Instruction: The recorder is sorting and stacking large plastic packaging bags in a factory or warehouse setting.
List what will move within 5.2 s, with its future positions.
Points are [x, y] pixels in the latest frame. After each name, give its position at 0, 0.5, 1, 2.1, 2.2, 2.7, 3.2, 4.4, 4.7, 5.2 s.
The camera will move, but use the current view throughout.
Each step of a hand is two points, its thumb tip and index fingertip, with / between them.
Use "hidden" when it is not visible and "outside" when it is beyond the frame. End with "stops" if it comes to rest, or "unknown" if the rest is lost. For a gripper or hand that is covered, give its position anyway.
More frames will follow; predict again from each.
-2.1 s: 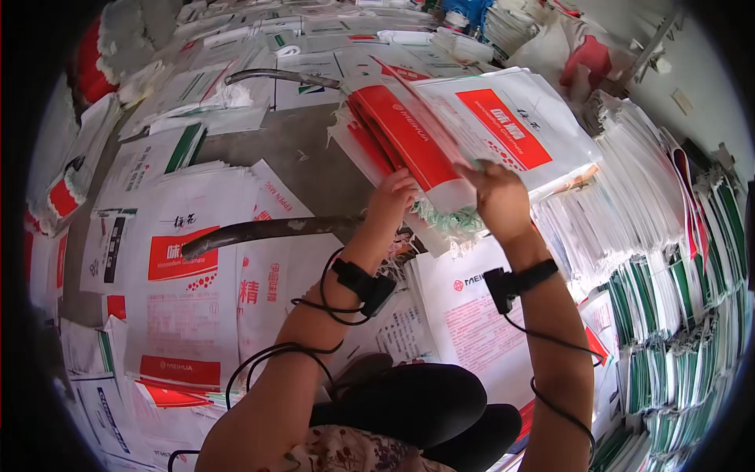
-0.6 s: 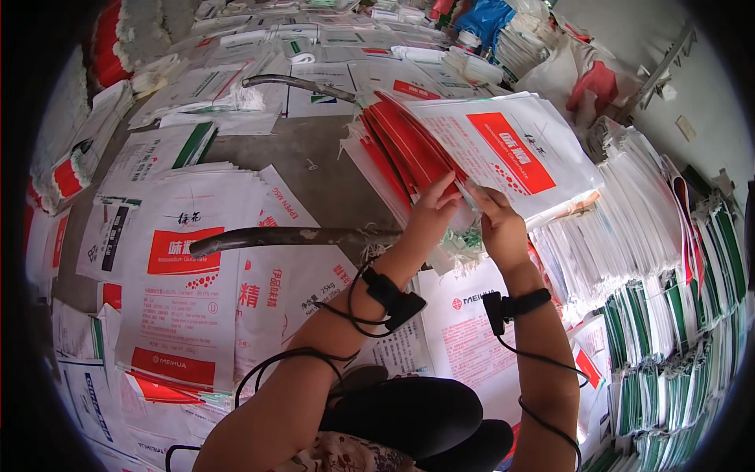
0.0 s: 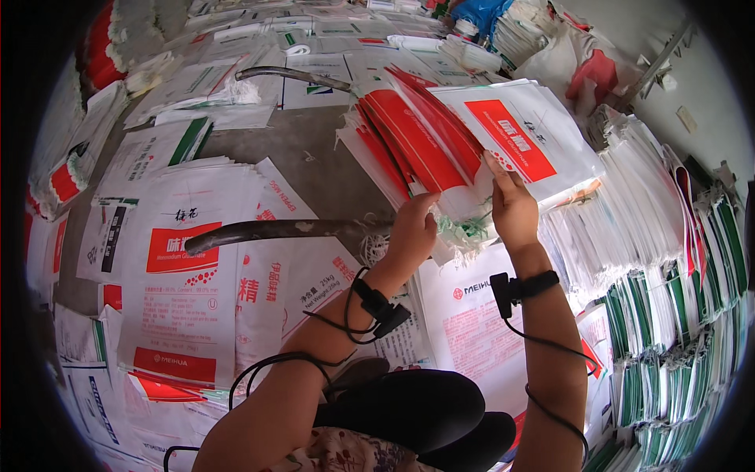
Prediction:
bunch of white and red woven bags: [498, 142] [501, 142] [503, 141] [504, 141] [503, 141] [504, 139] [500, 141] [510, 124] [485, 166] [241, 136]
left hand: [430, 213]/[436, 193] [443, 217]/[449, 189] [454, 207]/[459, 172] [446, 204]/[451, 177] [446, 204]/[452, 177] [444, 206]/[450, 179] [442, 195]/[449, 167] [430, 129]/[429, 137] [421, 151]/[421, 144] [120, 195]/[116, 176]
right hand: [498, 184]/[489, 160] [509, 179]/[503, 157] [508, 181]/[504, 160] [509, 184]/[508, 168] [505, 185]/[505, 168] [495, 192]/[499, 169] [496, 189]/[494, 174] [506, 190]/[504, 177] [452, 279]/[453, 258] [491, 296]/[487, 282]

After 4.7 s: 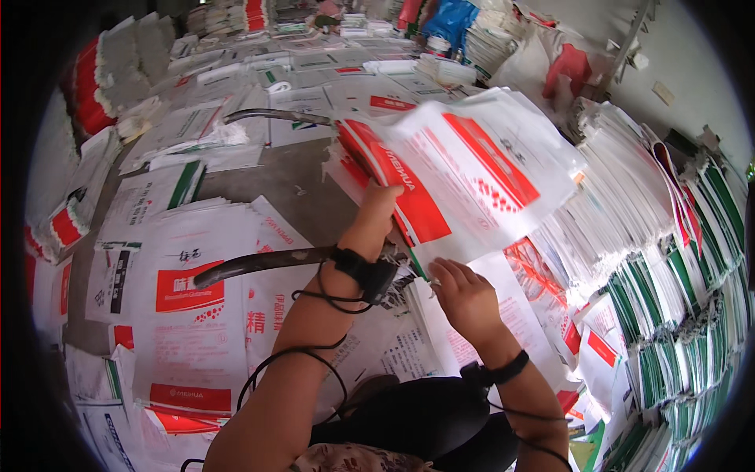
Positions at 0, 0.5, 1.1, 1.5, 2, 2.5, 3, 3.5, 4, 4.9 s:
bunch of white and red woven bags: [462, 177] [235, 175] [192, 323] [176, 317] stops
bunch of white and red woven bags: hidden [457, 168] [457, 168] [457, 168] [467, 157] [469, 152] [476, 148] [471, 151] [468, 154] [484, 144]
left hand: [399, 173]/[399, 166] [127, 236]/[122, 219] [200, 398]/[199, 398] [159, 341]/[138, 335] [403, 234]/[407, 218] [415, 212]/[412, 192] [408, 220]/[407, 202] [416, 208]/[412, 192] [419, 206]/[419, 190] [415, 208]/[412, 192]
right hand: [441, 286]/[439, 267] [482, 298]/[476, 285] [445, 301]/[437, 293] [471, 249]/[464, 240] [444, 216]/[442, 195] [455, 203]/[444, 182] [476, 172]/[475, 166] [453, 197]/[451, 190] [452, 209]/[444, 189] [496, 179]/[487, 155]

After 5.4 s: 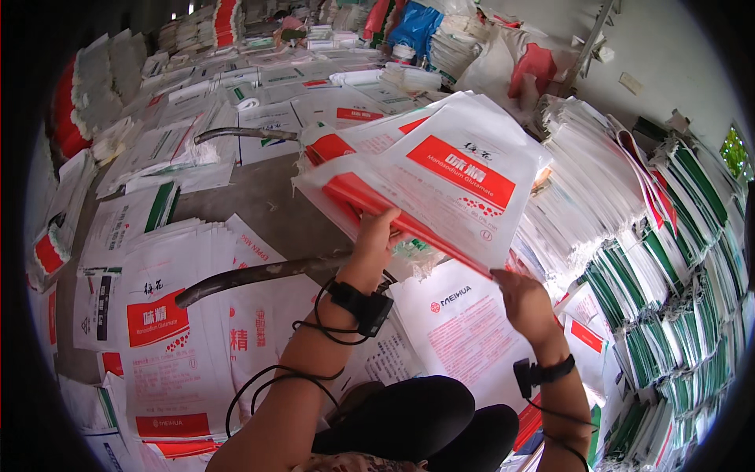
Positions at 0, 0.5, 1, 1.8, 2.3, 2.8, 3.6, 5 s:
bunch of white and red woven bags: [448, 186] [527, 216] [599, 371] [491, 396] [496, 400] [476, 370] [460, 349] [463, 351]
left hand: [394, 202]/[390, 204] [429, 225]/[381, 157] [521, 310]/[518, 291] [426, 342]/[431, 321] [412, 350]/[413, 328] [401, 303]/[405, 291] [365, 342]/[358, 336] [399, 338]/[397, 348]
right hand: [505, 287]/[497, 273] [629, 313]/[630, 304] [661, 441]/[660, 438] [493, 452]/[497, 448] [503, 455]/[504, 451] [488, 447]/[489, 445] [518, 437]/[522, 436] [524, 429]/[534, 422]

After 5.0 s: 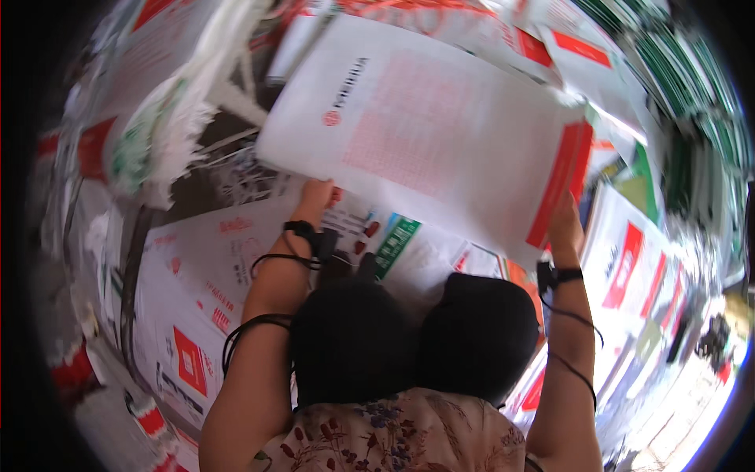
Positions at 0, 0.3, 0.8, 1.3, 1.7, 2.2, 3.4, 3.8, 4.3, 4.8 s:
bunch of white and red woven bags: [425, 136] [413, 138] [410, 133] [395, 126] [206, 298] stops
bunch of white and red woven bags: [147, 41] [147, 41] [147, 41] [147, 41] [147, 41] [123, 45] [147, 34] [177, 6] [184, 2] [164, 14]
left hand: [338, 175]/[344, 188] [285, 176]/[291, 180] [268, 155]/[259, 155] [288, 161]/[283, 154] [235, 165]/[248, 149] [133, 165]/[130, 149] [136, 143]/[142, 132] [149, 148]/[149, 140] [149, 155]/[142, 149] [131, 140]/[137, 128]
right hand: [564, 209]/[574, 195] [562, 212]/[573, 199] [560, 218]/[571, 205] [560, 218]/[572, 202] [556, 183]/[560, 166] [151, 154]/[130, 136] [148, 145]/[134, 129] [143, 174]/[140, 147] [133, 174]/[141, 145] [149, 126]/[150, 113]

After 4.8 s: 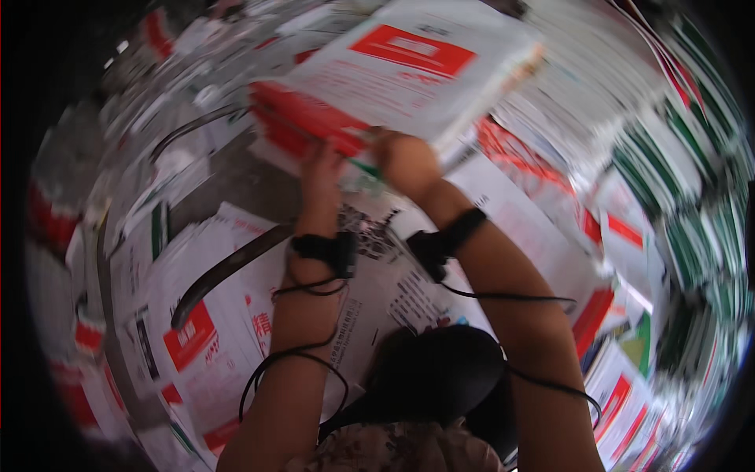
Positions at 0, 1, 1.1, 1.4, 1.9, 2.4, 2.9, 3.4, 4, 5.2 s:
bunch of white and red woven bags: [399, 71] [373, 66] [373, 65] [384, 66] [376, 72] [382, 74] [384, 75] [384, 75] [383, 75] [375, 68]
right hand: [366, 149]/[364, 139] [410, 132]/[375, 108] [410, 132]/[376, 109] [414, 137]/[390, 119] [371, 151]/[365, 139] [373, 154]/[365, 141] [372, 156]/[366, 143] [375, 158]/[365, 143] [375, 160]/[364, 145] [379, 164]/[364, 150]

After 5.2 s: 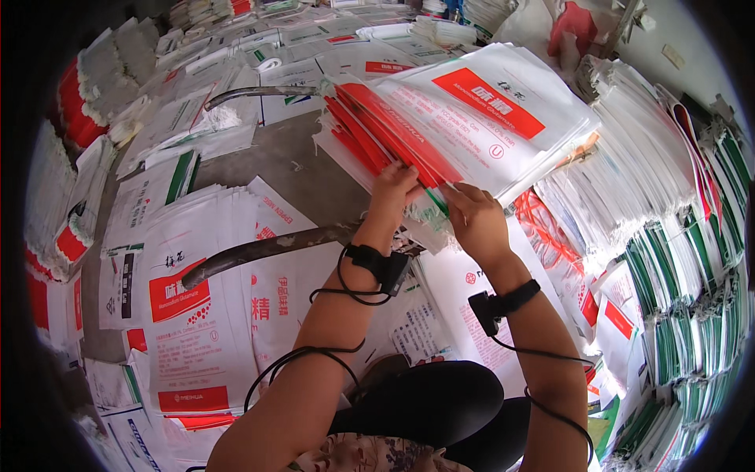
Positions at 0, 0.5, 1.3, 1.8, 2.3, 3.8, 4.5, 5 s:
right hand: [454, 204]/[446, 187] [455, 202]/[447, 187] [468, 179]/[468, 168] [448, 202]/[448, 179] [470, 188]/[457, 165] [481, 179]/[464, 162] [452, 197]/[453, 168] [464, 196]/[451, 172]

